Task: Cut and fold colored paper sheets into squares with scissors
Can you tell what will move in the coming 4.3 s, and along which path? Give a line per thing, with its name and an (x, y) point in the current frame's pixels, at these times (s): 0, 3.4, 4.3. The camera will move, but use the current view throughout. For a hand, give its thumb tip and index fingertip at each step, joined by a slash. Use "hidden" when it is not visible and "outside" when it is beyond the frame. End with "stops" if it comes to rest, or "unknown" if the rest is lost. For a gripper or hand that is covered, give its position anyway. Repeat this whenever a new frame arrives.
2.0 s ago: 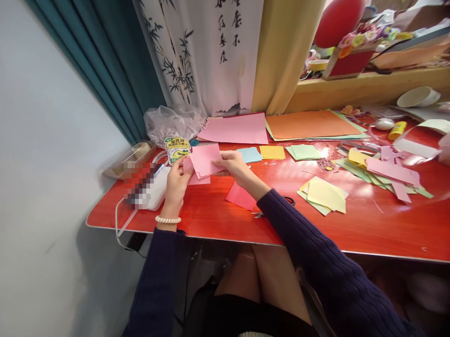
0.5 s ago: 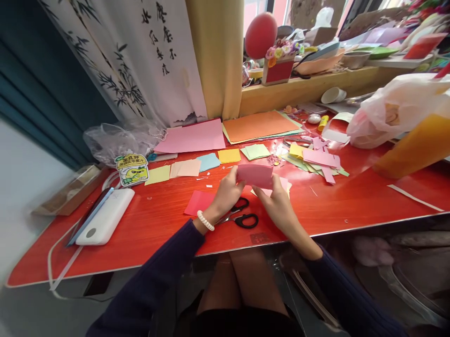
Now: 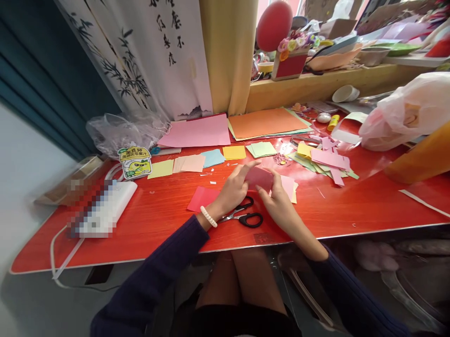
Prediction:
stack of pink paper squares: (259, 177) (154, 193) (154, 193)
left hand: (247, 181)/(264, 163) (245, 151)/(243, 147) (197, 218)/(208, 206)
right hand: (257, 185)/(261, 166) (326, 181)/(325, 176) unknown

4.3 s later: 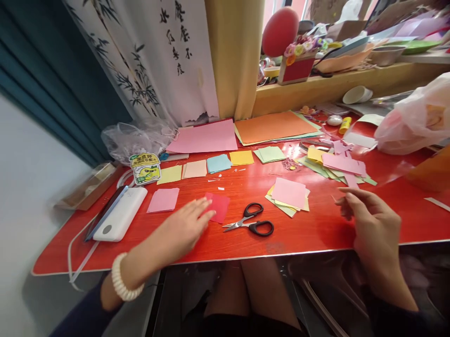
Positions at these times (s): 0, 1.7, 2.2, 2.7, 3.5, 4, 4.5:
stack of mixed-color paper squares: (288, 198) (292, 199) (298, 179) (288, 183) (284, 190) (297, 189) (304, 189)
thin pile of red paper squares: (218, 207) (200, 199) stops

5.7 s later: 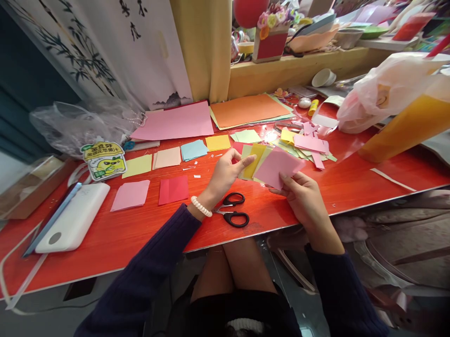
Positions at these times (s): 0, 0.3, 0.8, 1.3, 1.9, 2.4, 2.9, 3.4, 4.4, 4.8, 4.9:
stack of mixed-color paper squares: (274, 167) (274, 167) (274, 168) (271, 169) (273, 172) (271, 170) (265, 169) (241, 156) (242, 161) (294, 165) (294, 169)
left hand: (256, 153)/(240, 165) (254, 157)/(246, 145) (258, 163)/(262, 163) (262, 163)/(246, 170) (262, 165)/(261, 172) (262, 163)/(249, 171) (254, 167)/(257, 148) (239, 165)/(232, 148) (236, 172)/(234, 152) (189, 215)/(180, 195) (188, 213)/(178, 193)
right hand: (283, 172)/(278, 169) (282, 172)/(278, 168) (282, 173)/(280, 172) (280, 175)/(278, 178) (280, 175)/(276, 173) (280, 174)/(276, 174) (268, 170)/(266, 163) (244, 158)/(256, 139) (252, 163)/(250, 154) (305, 163)/(304, 154) (305, 165)/(304, 157)

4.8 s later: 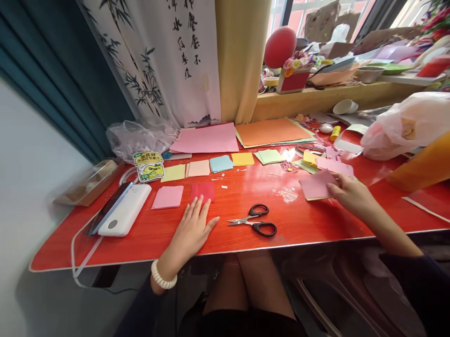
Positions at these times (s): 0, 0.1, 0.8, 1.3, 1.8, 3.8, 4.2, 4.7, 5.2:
large orange paper sheet: (271, 132) (271, 132) (271, 132) (271, 132) (271, 132) (265, 116) (261, 116) (262, 119) (267, 129)
left hand: (218, 220)/(209, 201) (217, 218)/(208, 199) (217, 216)/(207, 198) (218, 217)/(207, 199) (244, 148)/(242, 142) (260, 111)/(255, 117) (243, 130)/(242, 134) (249, 131)/(245, 134) (242, 127)/(239, 129)
right hand: (329, 184)/(328, 176) (330, 186)/(328, 178) (322, 188)/(328, 176) (321, 183)/(325, 164) (291, 136)/(286, 134) (279, 126)/(277, 116) (280, 117)/(281, 117) (279, 121)/(280, 122) (274, 142)/(273, 139)

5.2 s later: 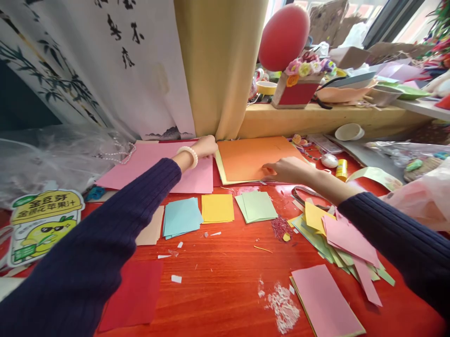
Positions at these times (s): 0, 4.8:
large orange paper sheet: (257, 157) (273, 134)
right hand: (264, 180)/(263, 171) (306, 133)/(289, 124)

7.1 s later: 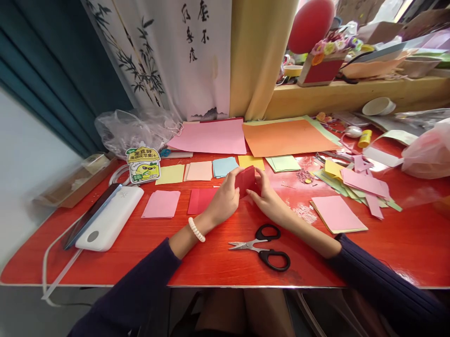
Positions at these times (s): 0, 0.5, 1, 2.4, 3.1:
thin pile of red paper squares: (202, 200) (202, 200) (202, 200) (205, 215) (220, 182)
bunch of dark red paper squares: (246, 181) (248, 179) (209, 199) (208, 201) (220, 179)
left hand: (238, 187)/(245, 169) (202, 175)/(210, 169) unknown
right hand: (249, 188)/(253, 165) (250, 183)/(246, 181) (212, 201)/(214, 184) (214, 203)/(213, 186) (221, 190)/(225, 175)

